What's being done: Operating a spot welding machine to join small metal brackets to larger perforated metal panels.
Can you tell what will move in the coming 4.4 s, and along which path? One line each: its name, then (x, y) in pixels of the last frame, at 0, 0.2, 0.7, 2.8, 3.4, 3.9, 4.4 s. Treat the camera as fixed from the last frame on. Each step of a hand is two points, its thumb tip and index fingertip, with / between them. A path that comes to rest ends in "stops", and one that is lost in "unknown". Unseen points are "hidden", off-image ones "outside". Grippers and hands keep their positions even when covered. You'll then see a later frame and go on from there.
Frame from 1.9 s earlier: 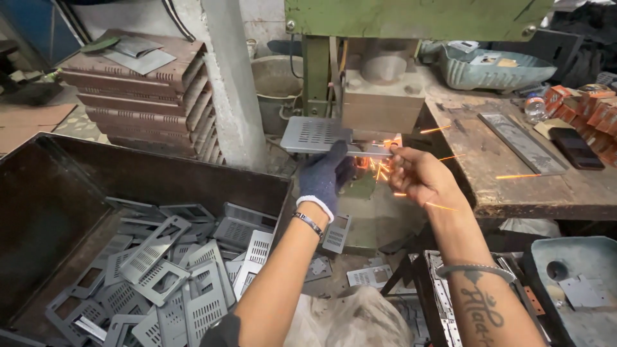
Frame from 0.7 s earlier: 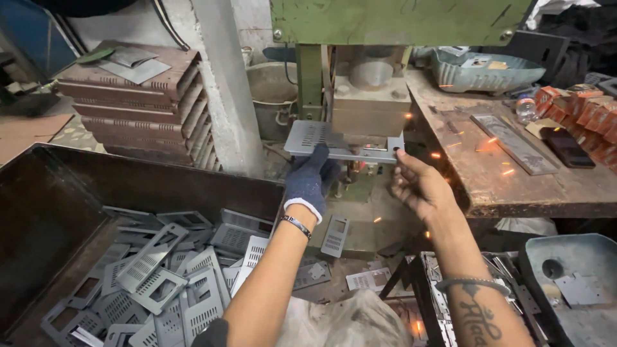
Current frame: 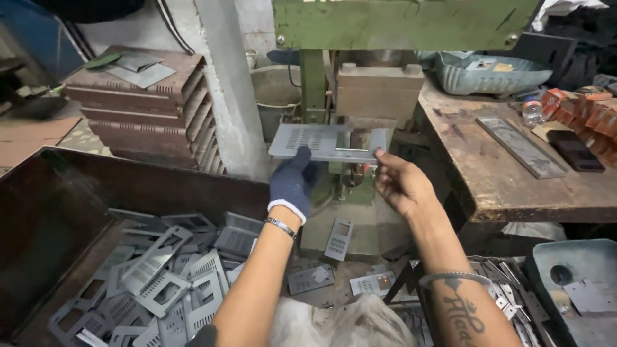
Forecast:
perforated grey metal panel: (330, 143) (322, 142) (314, 143) (394, 269) (370, 226) (365, 232) (371, 234)
small flat metal plate with holes: (590, 295) (590, 295) (590, 295) (578, 226) (366, 255) (354, 261) (358, 264)
left hand: (304, 150)/(305, 148) (297, 149)/(297, 144) (304, 146)/(304, 146) (348, 323)/(354, 307) (341, 259)/(349, 248) (342, 264)/(350, 254) (342, 266)/(351, 256)
right hand: (381, 153)/(382, 157) (373, 152)/(374, 155) (400, 174)/(395, 182) (548, 238)/(553, 230) (375, 247)/(383, 234) (371, 251)/(381, 240) (384, 242)/(388, 234)

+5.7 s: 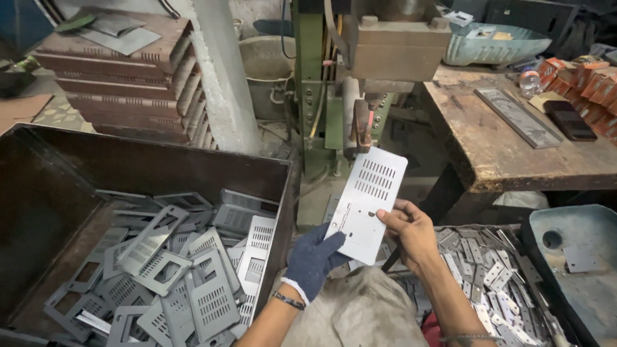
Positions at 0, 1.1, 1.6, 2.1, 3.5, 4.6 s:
perforated grey metal panel: (366, 203) (376, 127) (374, 133) (375, 120) (374, 131) (373, 125)
small flat metal plate with holes: (361, 226) (378, 133) (377, 136) (377, 128) (380, 133) (380, 127)
left hand: (340, 235)/(346, 227) (360, 144)/(363, 140) (359, 144)/(364, 141) (357, 146)/(359, 137) (359, 143)/(359, 137) (358, 133)/(360, 129)
right hand: (381, 214)/(385, 205) (392, 118)/(394, 119) (391, 119)/(395, 120) (393, 114)/(391, 114) (399, 113)/(394, 109) (399, 105)/(397, 100)

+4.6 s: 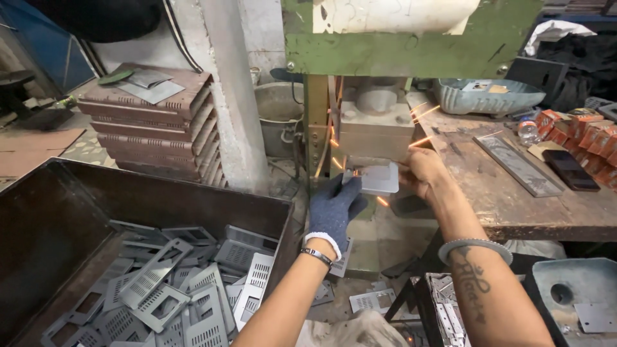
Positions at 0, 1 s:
perforated grey metal panel: (371, 174) (411, 189)
small flat metal plate with holes: (377, 176) (397, 194)
left hand: (355, 183)/(357, 178) (227, 240)/(240, 241)
right hand: (397, 155)/(394, 151) (421, 213)/(423, 190)

